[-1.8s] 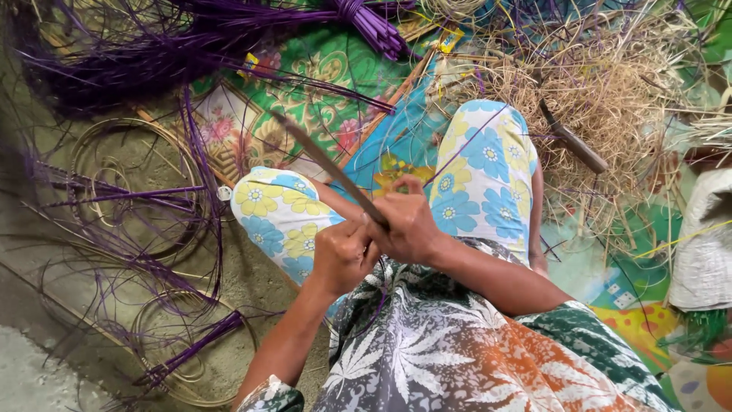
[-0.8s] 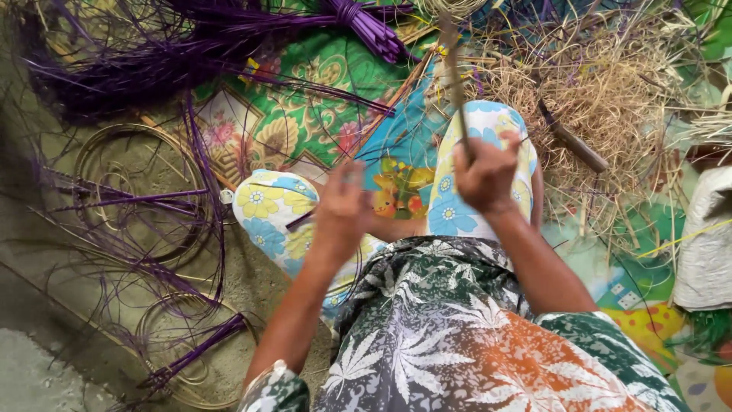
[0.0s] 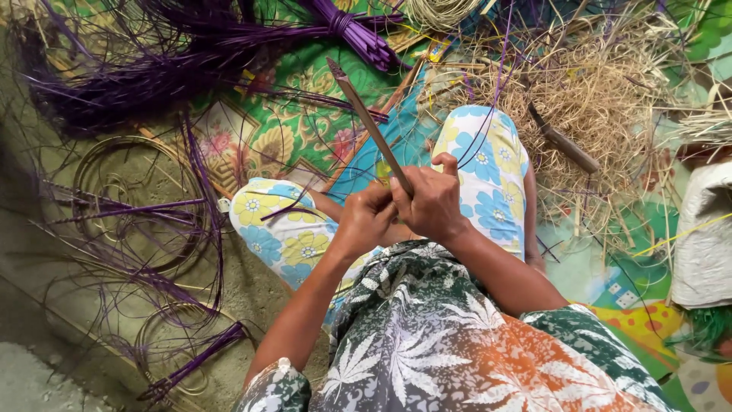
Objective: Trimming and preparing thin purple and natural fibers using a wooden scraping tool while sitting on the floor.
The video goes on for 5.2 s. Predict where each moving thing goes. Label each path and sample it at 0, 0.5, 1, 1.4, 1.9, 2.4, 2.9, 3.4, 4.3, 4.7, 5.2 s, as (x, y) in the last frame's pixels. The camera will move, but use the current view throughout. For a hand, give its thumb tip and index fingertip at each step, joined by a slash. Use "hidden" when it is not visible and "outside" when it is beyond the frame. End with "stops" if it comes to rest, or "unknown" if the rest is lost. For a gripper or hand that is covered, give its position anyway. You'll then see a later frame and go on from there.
wooden scraping stick: (371, 128) (479, 65) (589, 49) (357, 139) (493, 47) (696, 64) (609, 99) (380, 132) (518, 89) (382, 214) (585, 56)
thin purple fiber strands: (396, 201) (411, 218) (383, 232) (381, 221) (401, 230) (407, 240) (420, 207) (391, 210) (391, 195) (383, 217) (391, 258)
left hand: (404, 202)/(401, 213) (407, 231)/(396, 243) (374, 245)/(368, 251) (389, 217)/(382, 221) (379, 258)/(371, 272) (342, 266)/(332, 278) (402, 226)/(395, 230) (396, 215)/(388, 225) (366, 210)/(367, 220) (374, 202)/(370, 222) (369, 242)/(366, 255)
right hand: (391, 176)/(398, 180) (458, 116)/(468, 135) (548, 89)/(544, 88) (375, 193)/(389, 204) (478, 96)/(491, 105) (649, 120)/(644, 136) (511, 153)/(513, 128) (391, 183)/(405, 195) (478, 160)/(464, 155) (375, 213)/(381, 198) (533, 98)/(535, 111)

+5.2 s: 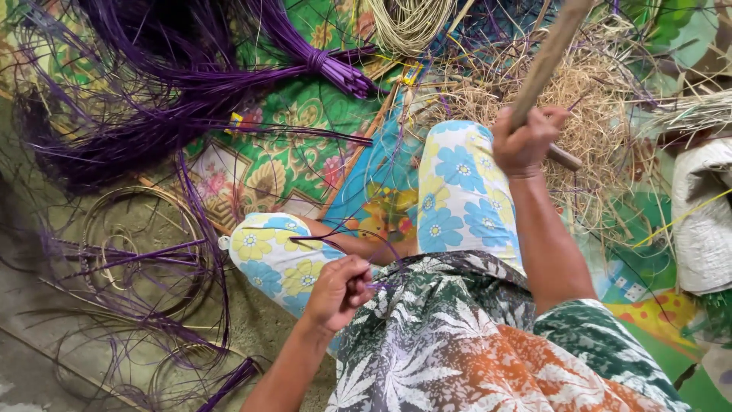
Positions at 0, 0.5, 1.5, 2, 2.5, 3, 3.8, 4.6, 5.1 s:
wooden scraping stick: (549, 59) (381, 121) (542, 53) (405, 133) (347, 134) (334, 142) (581, 54) (338, 140) (538, 55)
thin purple fiber strands: (389, 275) (383, 231) (383, 274) (371, 188) (377, 215) (371, 218) (399, 244) (376, 228) (395, 246)
left hand: (365, 262)/(363, 274) (380, 242)/(375, 246) (357, 313)/(351, 328) (337, 204)/(328, 166) (383, 217)/(385, 222) (378, 217)/(380, 228) (351, 286)/(351, 290) (380, 230)/(375, 240) (358, 281)/(358, 288)
right hand: (507, 104)/(511, 116) (399, 201)/(395, 197) (517, 104)/(518, 109) (415, 157)/(422, 161) (376, 192)/(385, 193) (368, 192)/(379, 192) (566, 78)/(564, 96) (371, 192)/(384, 195) (520, 91)/(528, 99)

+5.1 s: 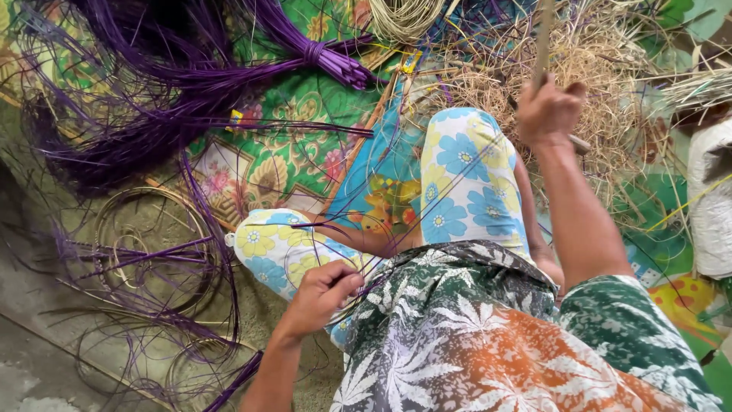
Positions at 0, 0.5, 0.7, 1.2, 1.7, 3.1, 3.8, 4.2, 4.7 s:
wooden scraping stick: (542, 40) (377, 186) (343, 228) (463, 67) (553, 43) (533, 38) (332, 150) (330, 161) (435, 61)
thin purple fiber strands: (398, 244) (374, 234) (370, 242) (391, 258) (381, 238) (364, 278) (371, 221) (369, 226) (401, 241)
left hand: (360, 280)/(361, 287) (365, 229)/(366, 233) (364, 237)/(363, 246) (373, 252)/(377, 259) (357, 265)/(360, 271) (253, 361)/(255, 353) (375, 227)/(381, 230) (379, 224)/(383, 225) (391, 258)/(389, 265)
right hand: (524, 79)/(533, 86) (393, 227)/(386, 218) (363, 236)/(363, 229) (435, 126)/(442, 137) (518, 89)/(508, 95) (510, 88)/(514, 91) (367, 198)/(376, 195) (366, 199)/(376, 200) (443, 121)/(452, 127)

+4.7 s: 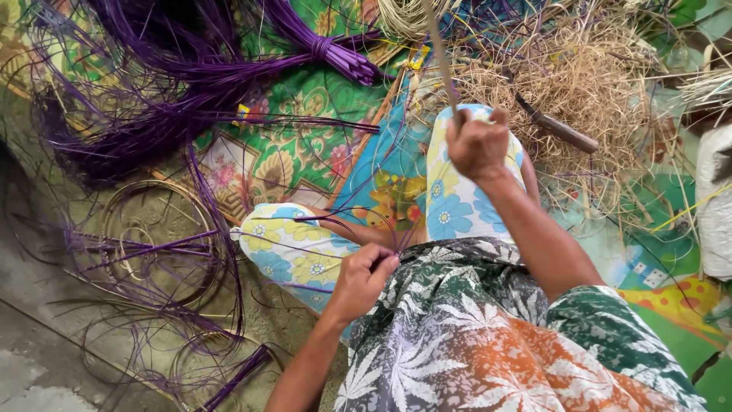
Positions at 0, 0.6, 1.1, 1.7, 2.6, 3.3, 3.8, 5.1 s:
wooden scraping stick: (443, 59) (630, 32) (325, 228) (524, 54) (400, 138) (400, 117) (415, 100) (431, 52)
thin purple fiber strands: (406, 240) (382, 273) (371, 257) (381, 258) (342, 220) (370, 209) (373, 197) (376, 213)
left hand: (396, 257)/(394, 264) (348, 297)/(351, 298) (368, 250)/(367, 260) (344, 308)/(343, 309) (345, 203)/(336, 205) (361, 219)/(360, 223) (360, 217)/(358, 231) (342, 267)/(336, 291)
right hand: (450, 120)/(459, 126) (604, 44)/(602, 56) (367, 246)/(370, 246) (497, 89)/(493, 102) (397, 192)/(404, 203) (378, 183)/(388, 200) (411, 160)/(408, 178) (424, 99)/(441, 103)

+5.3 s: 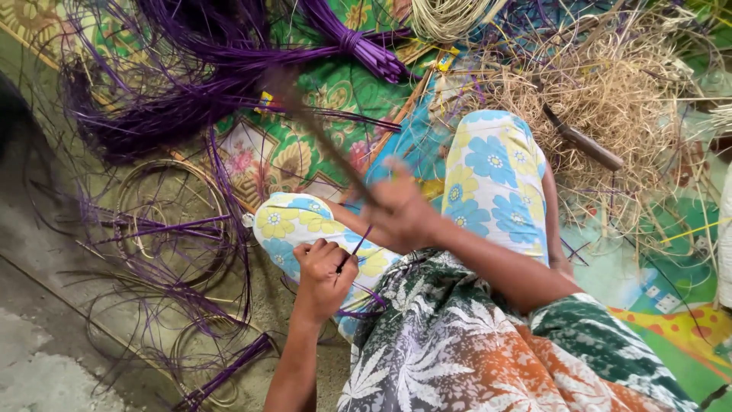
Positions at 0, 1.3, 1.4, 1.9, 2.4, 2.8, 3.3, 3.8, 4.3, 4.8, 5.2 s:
wooden scraping stick: (324, 140) (414, 58) (399, 59) (272, 230) (302, 161) (455, 60) (355, 168) (341, 170) (347, 163) (464, 60) (637, 59)
thin purple fiber strands: (360, 244) (381, 223) (376, 225) (340, 284) (352, 260) (388, 236) (393, 229) (382, 230) (385, 226) (396, 235) (384, 258)
left hand: (356, 251)/(346, 274) (347, 297)/(339, 314) (345, 292)/(340, 308) (351, 283)/(345, 287) (350, 287)/(346, 306) (334, 303)/(330, 320) (392, 234)/(395, 230) (383, 235)/(390, 244) (387, 231)/(394, 217) (383, 259)/(378, 272) (346, 276)/(346, 279)
right hand: (367, 204)/(371, 204) (419, 115)/(421, 123) (407, 125)/(408, 132) (332, 267)/(339, 267) (350, 194)/(349, 195) (452, 119)/(452, 120) (388, 211)/(398, 216) (376, 209)/(390, 213) (377, 205)/(389, 212) (461, 121)/(473, 134) (600, 90)/(596, 105)

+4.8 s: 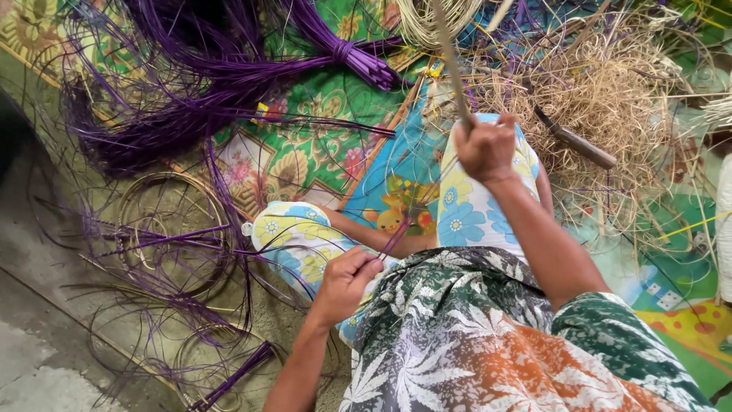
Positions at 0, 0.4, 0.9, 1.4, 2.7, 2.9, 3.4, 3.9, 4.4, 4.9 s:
wooden scraping stick: (453, 63) (624, 53) (352, 169) (525, 56) (518, 55) (486, 60) (331, 169) (475, 61) (364, 151) (441, 104)
thin purple fiber strands: (395, 238) (384, 261) (382, 235) (398, 230) (388, 249) (369, 230) (375, 257) (345, 282) (349, 224) (329, 284)
left hand: (381, 263)/(377, 276) (346, 281)/(346, 284) (387, 235)/(387, 252) (360, 265)/(361, 279) (359, 284)/(359, 293) (354, 268)/(354, 275) (381, 259)/(380, 262) (321, 315)/(320, 326) (320, 221)/(312, 176) (376, 312)/(375, 279)
right hand: (454, 123)/(467, 135) (590, 86)/(588, 100) (376, 215)/(392, 224) (510, 103)/(520, 114) (500, 93)/(499, 111) (464, 130)/(462, 129) (368, 218)/(377, 223) (475, 113)/(484, 114) (395, 199)/(404, 197) (447, 153)/(456, 148)

